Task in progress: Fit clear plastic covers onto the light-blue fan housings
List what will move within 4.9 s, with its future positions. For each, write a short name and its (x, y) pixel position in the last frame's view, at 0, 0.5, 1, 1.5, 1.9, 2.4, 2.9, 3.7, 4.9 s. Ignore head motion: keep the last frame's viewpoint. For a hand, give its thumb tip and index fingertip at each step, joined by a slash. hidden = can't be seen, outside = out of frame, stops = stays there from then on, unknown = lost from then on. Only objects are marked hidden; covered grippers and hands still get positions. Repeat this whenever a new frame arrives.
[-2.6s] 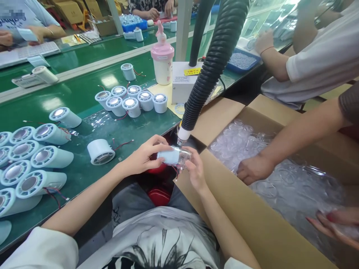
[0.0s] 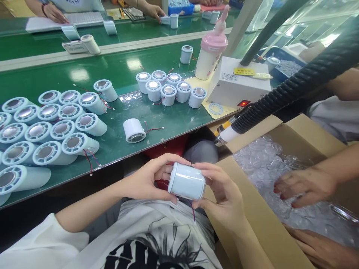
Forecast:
light-blue fan housing: (186, 182) (183, 180) (181, 176) (180, 176) (164, 179) (162, 180) (158, 176) (140, 199) (190, 205)
clear plastic cover: (189, 182) (186, 181) (184, 177) (182, 178) (166, 181) (164, 182) (162, 181) (201, 208) hidden
left hand: (175, 205)/(189, 164) (177, 206)/(182, 165) (179, 198)/(179, 163) (177, 178)/(181, 167) (166, 175)/(165, 172) (161, 175)/(165, 174) (157, 172)/(160, 170) (141, 184)/(149, 191) (202, 189)/(195, 193)
right hand: (192, 202)/(202, 173) (198, 204)/(195, 165) (188, 176)/(183, 163) (188, 188)/(185, 164) (161, 185)/(166, 169) (160, 184)/(162, 175) (162, 185)/(158, 172) (201, 200)/(202, 224) (323, 233)/(313, 226)

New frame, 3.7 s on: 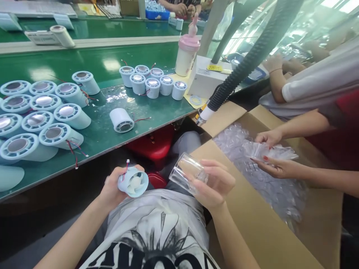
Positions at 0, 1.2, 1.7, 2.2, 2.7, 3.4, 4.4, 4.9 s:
light-blue fan housing: (134, 182) (165, 179) (159, 175) (159, 174) (156, 169) (155, 163) (159, 170) (159, 172)
clear plastic cover: hidden hidden hidden hidden (236, 163) (162, 162) (165, 169) (164, 171)
left hand: (133, 168)/(141, 175) (189, 163)/(183, 170) (174, 157)/(175, 164) (167, 158)/(169, 164) (156, 149)/(160, 157) (156, 176)/(159, 152) (149, 188)/(157, 150) (147, 190)/(155, 152)
right hand: (189, 170)/(191, 181) (277, 185)/(271, 184) (238, 160)/(241, 159) (245, 161)/(244, 161) (241, 157)/(230, 163) (162, 155)/(164, 164) (161, 177)/(160, 157) (161, 165)/(162, 158)

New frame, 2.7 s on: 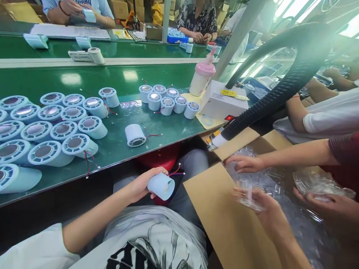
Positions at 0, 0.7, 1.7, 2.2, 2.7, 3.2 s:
light-blue fan housing: (161, 186) (159, 180) (161, 190) (160, 192) (160, 193) (159, 188)
clear plastic cover: (250, 196) (166, 181) (166, 190) (165, 193) (166, 193) (164, 188)
left hand: (165, 169)/(168, 177) (162, 198)/(167, 172) (154, 213)/(167, 172) (151, 215)/(166, 175) (151, 215)/(165, 176) (152, 207)/(162, 172)
right hand: (256, 191)/(242, 195) (170, 177)/(172, 187) (169, 204)/(169, 180) (170, 191)/(170, 181) (171, 175)/(166, 194) (173, 181)/(169, 179)

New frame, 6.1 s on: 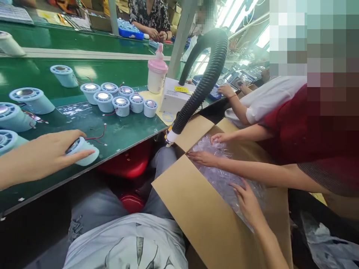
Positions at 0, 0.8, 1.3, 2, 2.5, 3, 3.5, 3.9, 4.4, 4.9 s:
light-blue fan housing: hidden (93, 210) (103, 214) (118, 203) (118, 201) (115, 206) (116, 206) (118, 207) (124, 205) (119, 205)
clear plastic cover: hidden (138, 248) (136, 195) (131, 200) (130, 197) (128, 202) (129, 204) (130, 204) (134, 202) (128, 203)
right hand: (235, 189)/(228, 187) (137, 259)/(138, 237) (130, 206)/(125, 203) (134, 190)/(141, 201) (132, 212)/(132, 192) (131, 207)/(132, 190) (131, 191)/(134, 189) (131, 182)/(132, 196) (139, 179)/(125, 211) (133, 216)/(123, 196)

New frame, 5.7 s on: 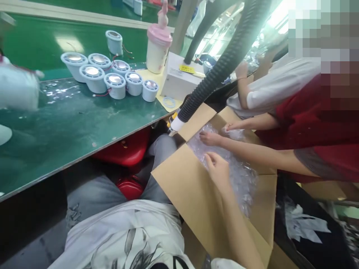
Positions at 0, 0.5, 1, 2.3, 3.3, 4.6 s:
light-blue fan housing: (8, 112) hidden outside stops
light-blue fan housing: (75, 65) (75, 65) (62, 68) (97, 206) (110, 190) (115, 197)
clear plastic cover: hidden hidden hidden (131, 178) (122, 187) (127, 193)
right hand: (202, 156)/(197, 156) (207, 161)/(208, 160) unknown

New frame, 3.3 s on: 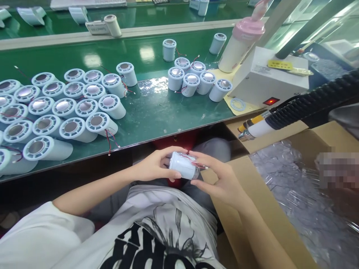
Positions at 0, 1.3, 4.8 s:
light-blue fan housing: (182, 165) (188, 172) (161, 33)
light-blue fan housing: (176, 78) (176, 78) (152, 135)
clear plastic cover: (188, 167) (192, 174) (161, 36)
left hand: (181, 177)/(187, 152) (177, 188)/(195, 156) (160, 114)/(164, 128)
right hand: (192, 180)/(192, 162) (200, 162)/(194, 165) (292, 151)/(264, 163)

